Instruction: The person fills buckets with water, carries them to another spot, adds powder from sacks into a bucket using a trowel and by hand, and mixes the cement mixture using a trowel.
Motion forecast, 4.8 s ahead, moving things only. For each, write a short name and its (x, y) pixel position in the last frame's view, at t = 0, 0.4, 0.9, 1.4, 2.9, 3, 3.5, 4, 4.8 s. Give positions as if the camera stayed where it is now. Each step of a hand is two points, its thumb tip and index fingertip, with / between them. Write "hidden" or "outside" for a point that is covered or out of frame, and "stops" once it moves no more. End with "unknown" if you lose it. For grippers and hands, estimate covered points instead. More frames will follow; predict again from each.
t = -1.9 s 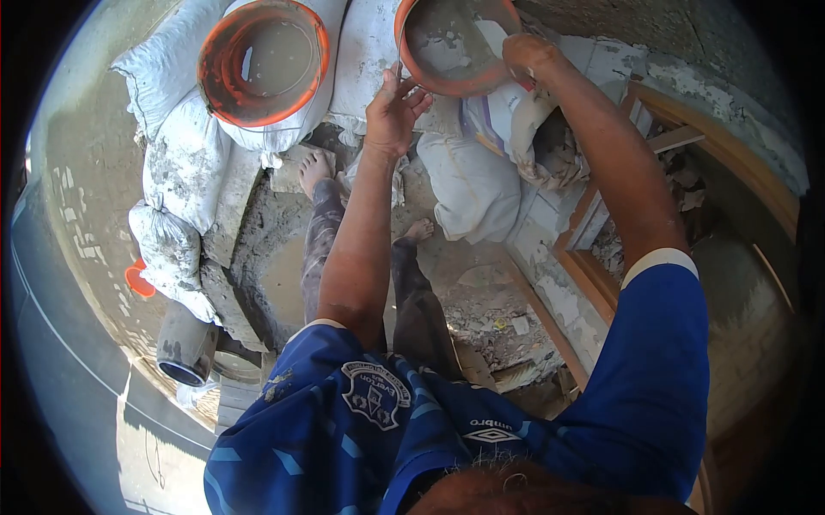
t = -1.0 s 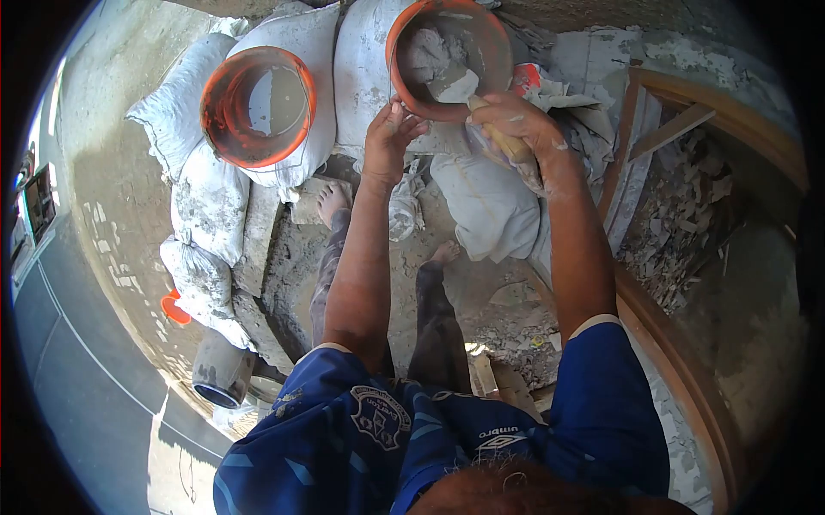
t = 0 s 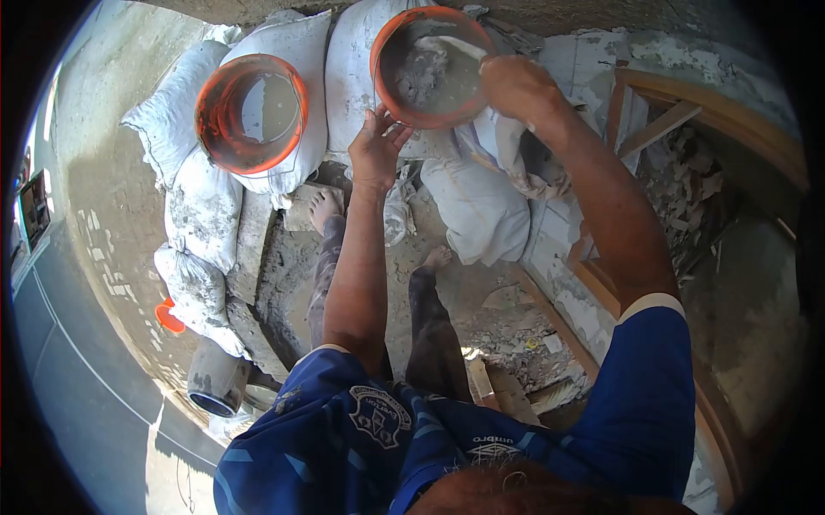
trowel with wooden handle: (480, 55) (426, 61) (468, 57) (434, 111) (488, 65) (463, 73) (430, 57) (452, 33) (431, 99)
left hand: (364, 111)/(391, 103) (363, 111)/(388, 103) (384, 110)/(367, 96) (400, 112)/(372, 92) (390, 116)/(387, 114) stops
right hand: (492, 83)/(490, 80) (443, 83)/(444, 77) (487, 90)/(487, 83) (433, 132)/(434, 126) (485, 99)/(484, 99) (463, 104)/(464, 104) (440, 95)/(440, 92) (471, 62)/(472, 55) (432, 114)/(426, 109)

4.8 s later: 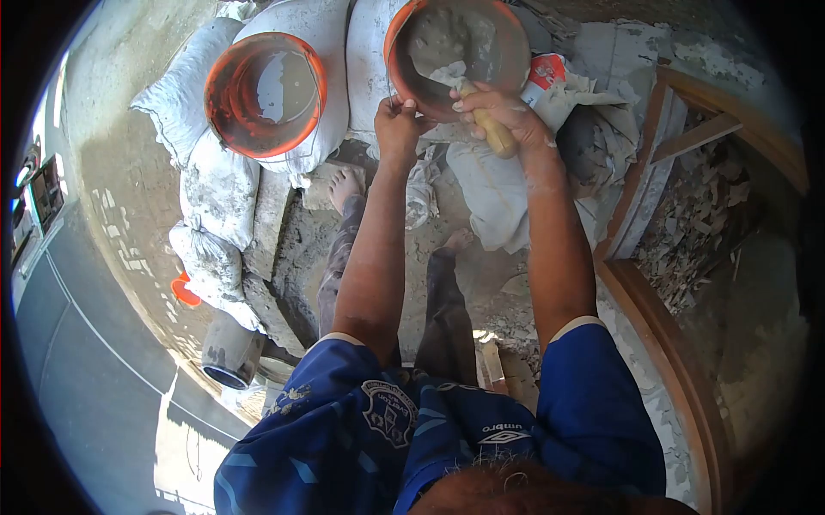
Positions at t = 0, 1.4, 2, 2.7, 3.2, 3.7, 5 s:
trowel with wooden handle: (463, 86) (484, 72) (498, 85) (465, 92) (456, 58) (502, 99) (494, 94)
right hand: (464, 104)/(457, 96) (499, 110)/(494, 101) (510, 110)/(511, 110) (475, 120)/(474, 116) (461, 91)/(458, 89) (523, 127)/(523, 125) (511, 121)/(512, 114)

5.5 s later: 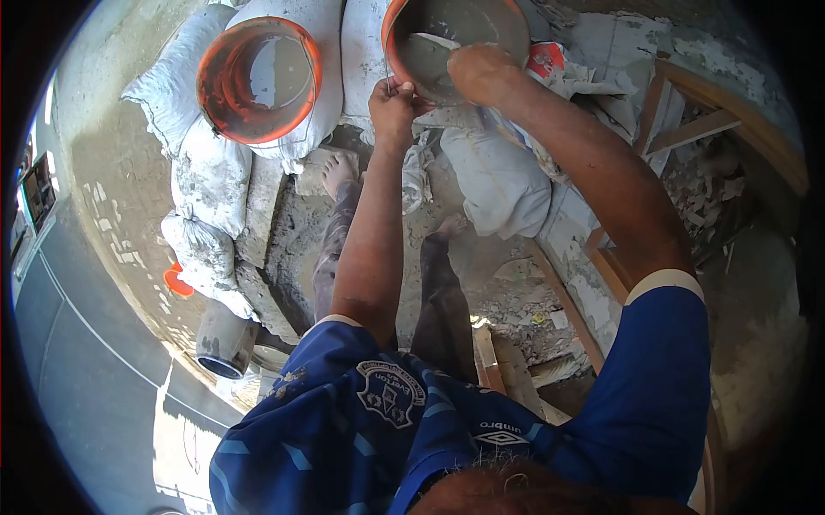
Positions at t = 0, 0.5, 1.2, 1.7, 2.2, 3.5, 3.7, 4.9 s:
trowel with wooden handle: (451, 45) (495, 93) (470, 78) (489, 96) (451, 28) (479, 63) (467, 74) (451, 65)
right hand: (467, 75)/(468, 73) (523, 118)/(523, 110) (500, 111)/(493, 106) (511, 125)/(513, 125) (463, 63)/(462, 62) (499, 100)/(499, 95) (485, 106)/(482, 103) (466, 102)/(464, 95)

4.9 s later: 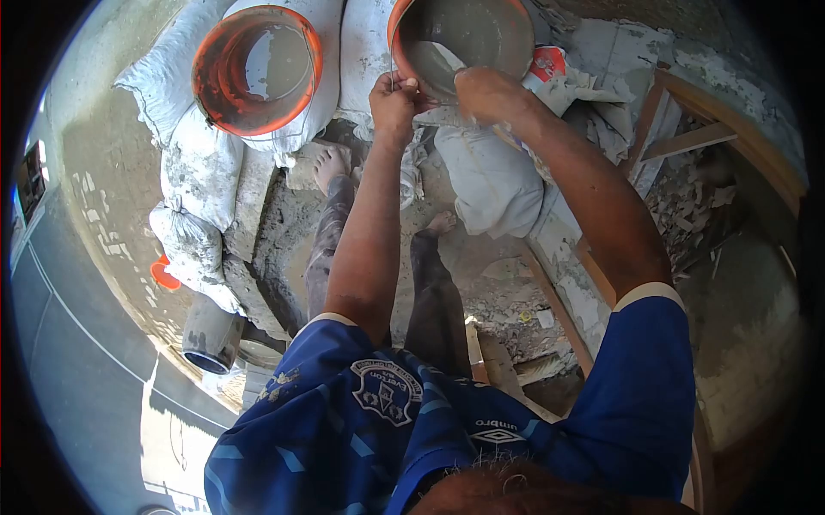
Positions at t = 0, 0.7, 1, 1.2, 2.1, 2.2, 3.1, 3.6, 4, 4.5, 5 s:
trowel with wooden handle: (455, 64) (457, 84) (497, 79) (504, 90) (492, 104) (487, 99) (528, 265) (518, 307) (571, 207) (579, 169) (575, 210)
orange bucket of cement mixture: (462, 42) (462, 42) (462, 41) (462, 45) (461, 49) (458, 49) (444, 49) stops
open paper cement sack: (576, 107) (576, 107) (576, 107) (576, 107) (576, 107) (576, 107) (576, 107) (548, 126) (524, 147) (556, 148) (564, 185)
left hand: (414, 78)/(411, 76) (416, 77)/(413, 76) (416, 79)/(413, 78) (418, 82)/(416, 81) (388, 54)/(387, 41) (386, 55)/(387, 46) (458, 120)/(421, 110) (533, 132)/(529, 128) (526, 120)/(515, 117) (541, 150)/(535, 144) (536, 199)/(531, 185)
right hand: (468, 102)/(466, 96) (471, 116)/(473, 108) (494, 122)/(506, 106) (502, 141)/(512, 123) (488, 134)/(499, 127) (487, 130)/(494, 125) (509, 287)/(517, 285) (504, 326)/(509, 323) (556, 210)/(561, 205) (565, 175)/(562, 170) (565, 219)/(564, 217)

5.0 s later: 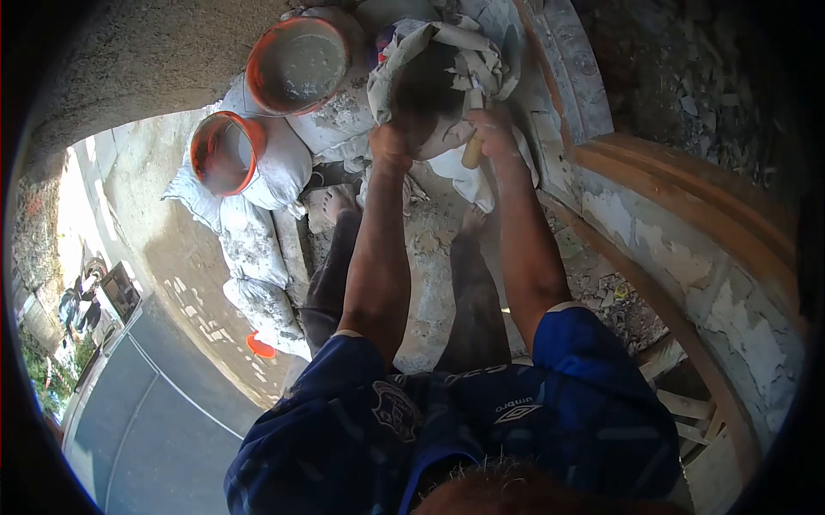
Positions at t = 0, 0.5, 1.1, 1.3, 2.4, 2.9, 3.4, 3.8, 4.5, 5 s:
trowel with wooden handle: (474, 98) (493, 145) (516, 193) (544, 197) (568, 40) (578, 67) stops
open paper cement sack: (436, 85) (454, 127) (438, 148) (424, 148) (424, 142) (421, 139) (437, 145) (441, 139) (447, 151) (461, 143)
left hand: (406, 113)/(405, 107) (411, 145)/(408, 139) (403, 164)/(401, 152) (389, 163)/(390, 152) (380, 136)/(381, 130) (377, 125)/(397, 122) (389, 136)/(403, 136) (416, 193)/(420, 181) (411, 177)/(363, 153) (407, 119)/(428, 113)
right hand: (468, 112)/(471, 113) (484, 155)/(488, 148) (487, 212)/(499, 209) (530, 252)/(553, 217) (557, 56)/(570, 63) (428, 92)/(467, 62) (463, 74)/(460, 93) (455, 101)/(497, 78) (500, 157)/(501, 154) (521, 139)/(520, 139)

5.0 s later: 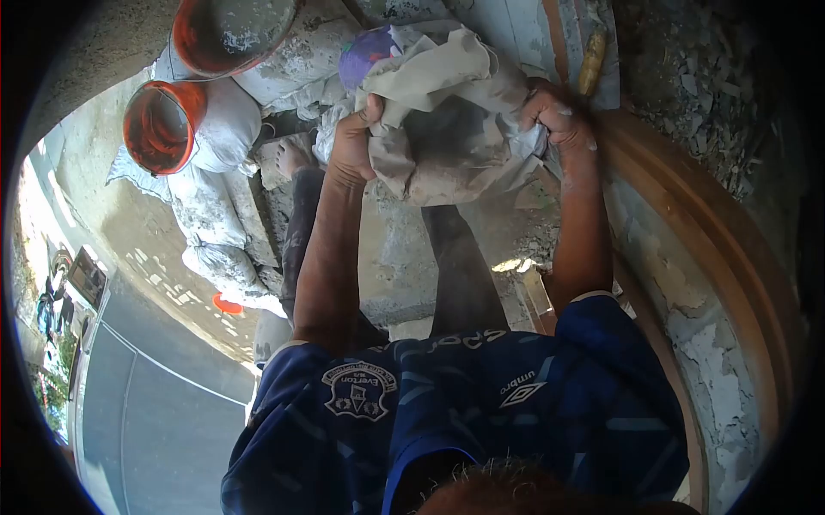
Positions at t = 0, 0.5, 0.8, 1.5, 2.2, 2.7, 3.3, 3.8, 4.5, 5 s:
open paper cement sack: (445, 116) (439, 80) (418, 81) (435, 104) (465, 79) (423, 92) (422, 87) (436, 75) (440, 73) (427, 91)
left hand: (374, 85)/(401, 73) (394, 50)/(417, 50) (371, 49)/(403, 62) (391, 163)/(403, 118) (467, 55)/(438, 21) (398, 71)/(410, 71) (398, 111)/(389, 110) (405, 120)/(417, 91) (414, 59)/(406, 38) (391, 99)/(341, 101)
right hand: (521, 113)/(519, 112) (456, 55)/(492, 17) (446, 53)/(452, 48) (491, 46)/(482, 49) (483, 85)/(534, 76) (469, 121)/(467, 116) (439, 56)/(451, 38) (447, 11)/outside (470, 95)/(480, 91) (480, 99)/(508, 76)

